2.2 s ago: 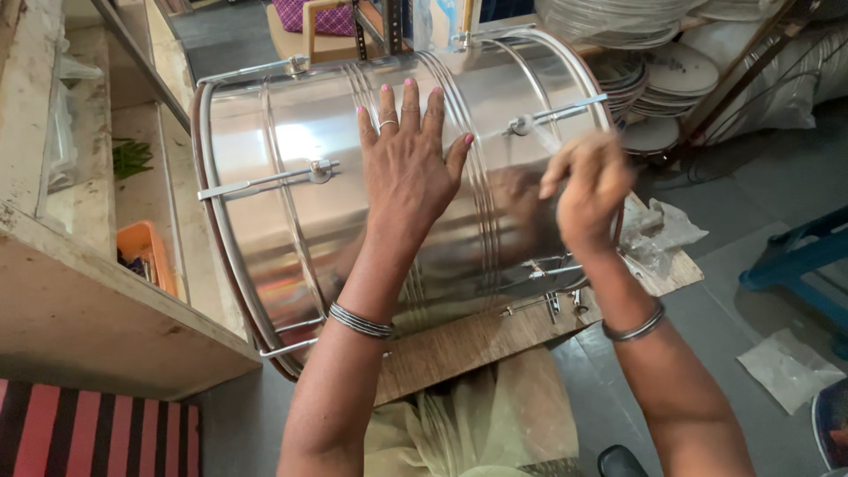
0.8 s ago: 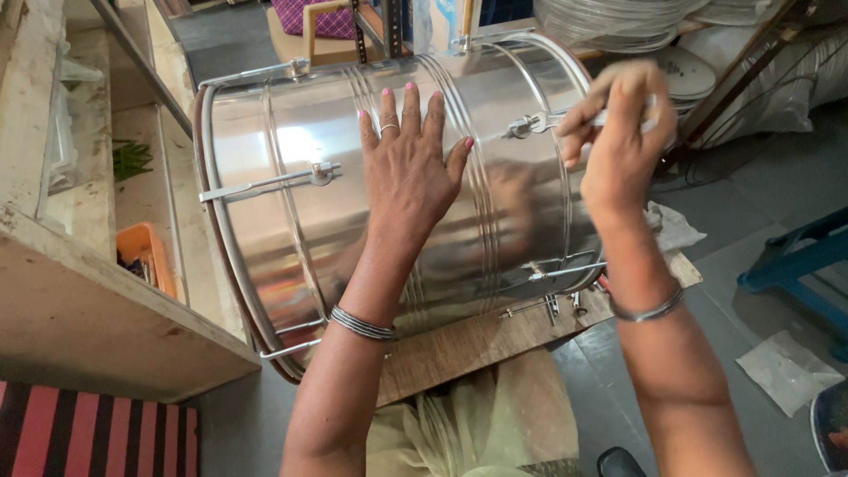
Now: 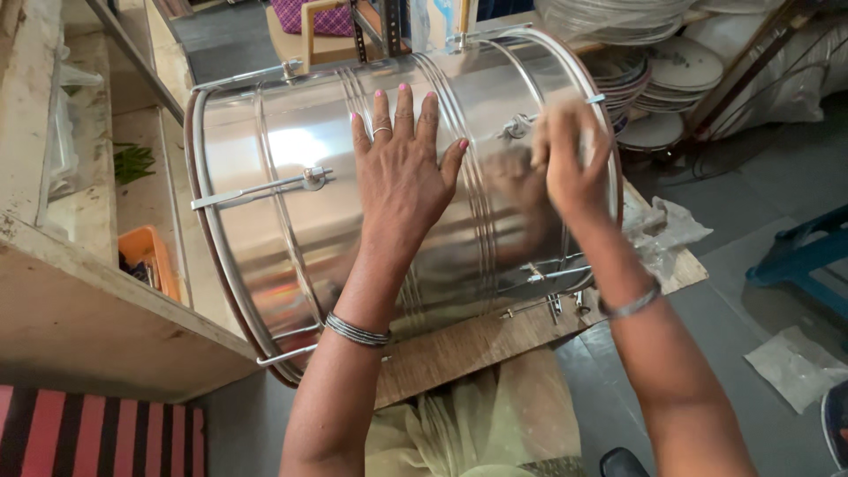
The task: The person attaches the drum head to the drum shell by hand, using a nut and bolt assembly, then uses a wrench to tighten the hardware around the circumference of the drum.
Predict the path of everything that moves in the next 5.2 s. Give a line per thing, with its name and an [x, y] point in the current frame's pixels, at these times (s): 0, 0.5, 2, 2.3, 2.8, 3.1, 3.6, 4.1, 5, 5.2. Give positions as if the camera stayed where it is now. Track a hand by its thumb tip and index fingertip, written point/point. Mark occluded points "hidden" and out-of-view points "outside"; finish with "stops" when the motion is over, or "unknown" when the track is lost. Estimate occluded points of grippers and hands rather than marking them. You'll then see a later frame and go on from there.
steel open-ended wrench: [551, 133] [571, 84] [544, 93] [540, 149] [482, 139] [371, 134] [355, 198] [390, 164] [378, 95] [373, 154]
left hand: [464, 142]/[427, 93] [463, 139]/[428, 92] [464, 138]/[428, 91] [465, 136]/[428, 89] [375, 135]/[378, 114] [309, 108]/[288, 83] [318, 115]/[305, 110] [325, 119]/[310, 108] [322, 124]/[309, 110] [322, 125]/[307, 103]
right hand: [553, 103]/[541, 119] [596, 8]/[567, 35] [536, 58]/[526, 77] [526, 150]/[527, 140] [477, 97]/[470, 91] [366, 78]/[364, 87] [344, 196]/[339, 187] [384, 141]/[377, 133] [358, 41]/[372, 60] [358, 139]/[375, 122]

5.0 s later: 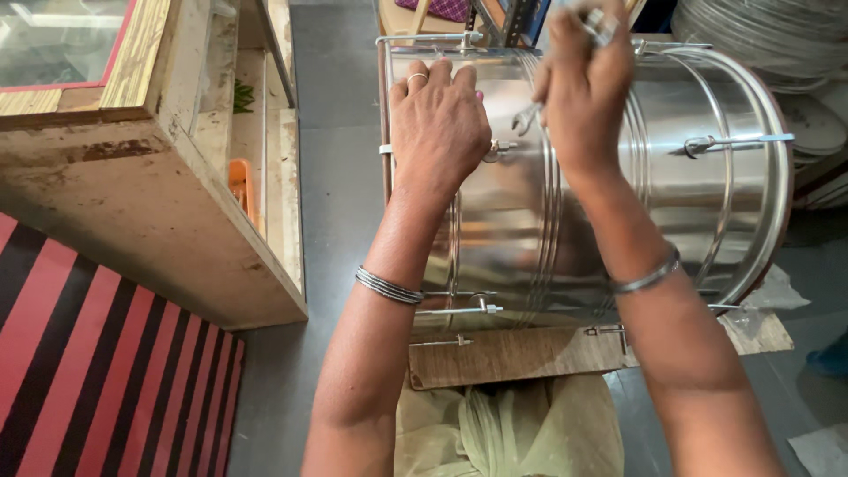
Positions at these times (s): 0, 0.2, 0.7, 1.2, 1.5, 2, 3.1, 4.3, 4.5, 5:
steel open-ended wrench: [556, 77] [540, 133] [532, 158] [533, 78] [529, 143] [526, 78] [525, 92] [514, 89] [531, 68] [518, 138]
right hand: [566, 17]/[560, 41] [536, 114]/[550, 102] [522, 152]/[543, 147] [520, 38]/[522, 50] [520, 126]/[534, 120] [513, 37]/[516, 44] [521, 42]/[525, 32] [520, 23]/[523, 25] [531, 11]/[532, 16] [508, 115]/[527, 105]

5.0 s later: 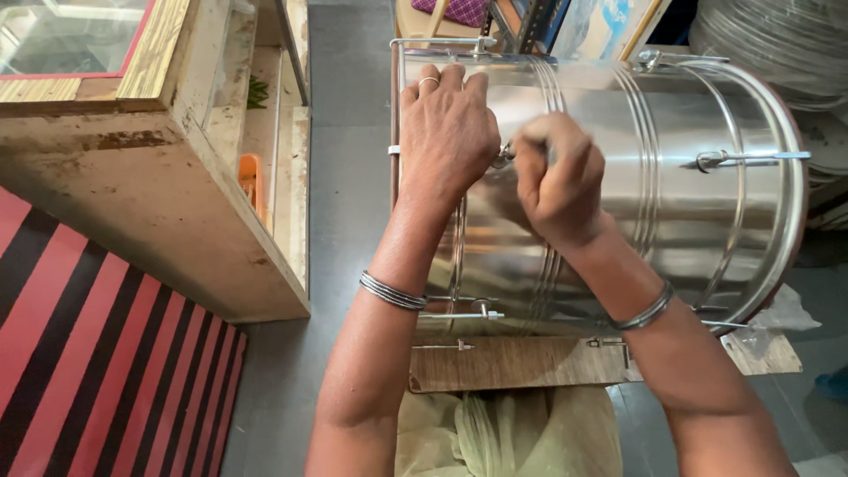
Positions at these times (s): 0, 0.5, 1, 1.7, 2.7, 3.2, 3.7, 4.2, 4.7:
steel open-ended wrench: [530, 152] [565, 83] [539, 105] [539, 137] [533, 113] [566, 82] [512, 95] [537, 118] [531, 136]
right hand: [521, 129]/[540, 121] [586, 27]/[591, 20] [543, 57]/[553, 50] [532, 111]/[556, 97] [528, 68]/[543, 53] [590, 15]/[589, 28] [507, 41]/[513, 34] [535, 74]/[551, 59] [525, 104]/[545, 92]

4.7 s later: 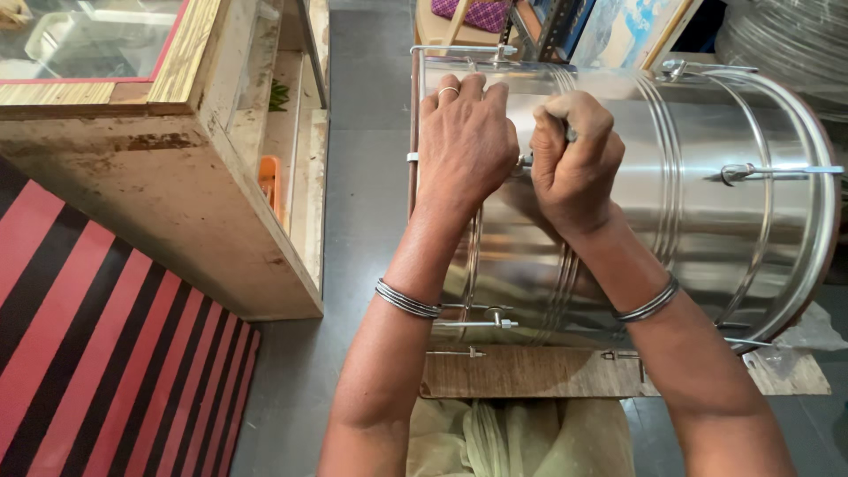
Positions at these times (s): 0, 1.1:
steel open-ended wrench: [546, 146] [545, 109]
right hand: [540, 113]/[561, 102] [534, 51]/[541, 58]

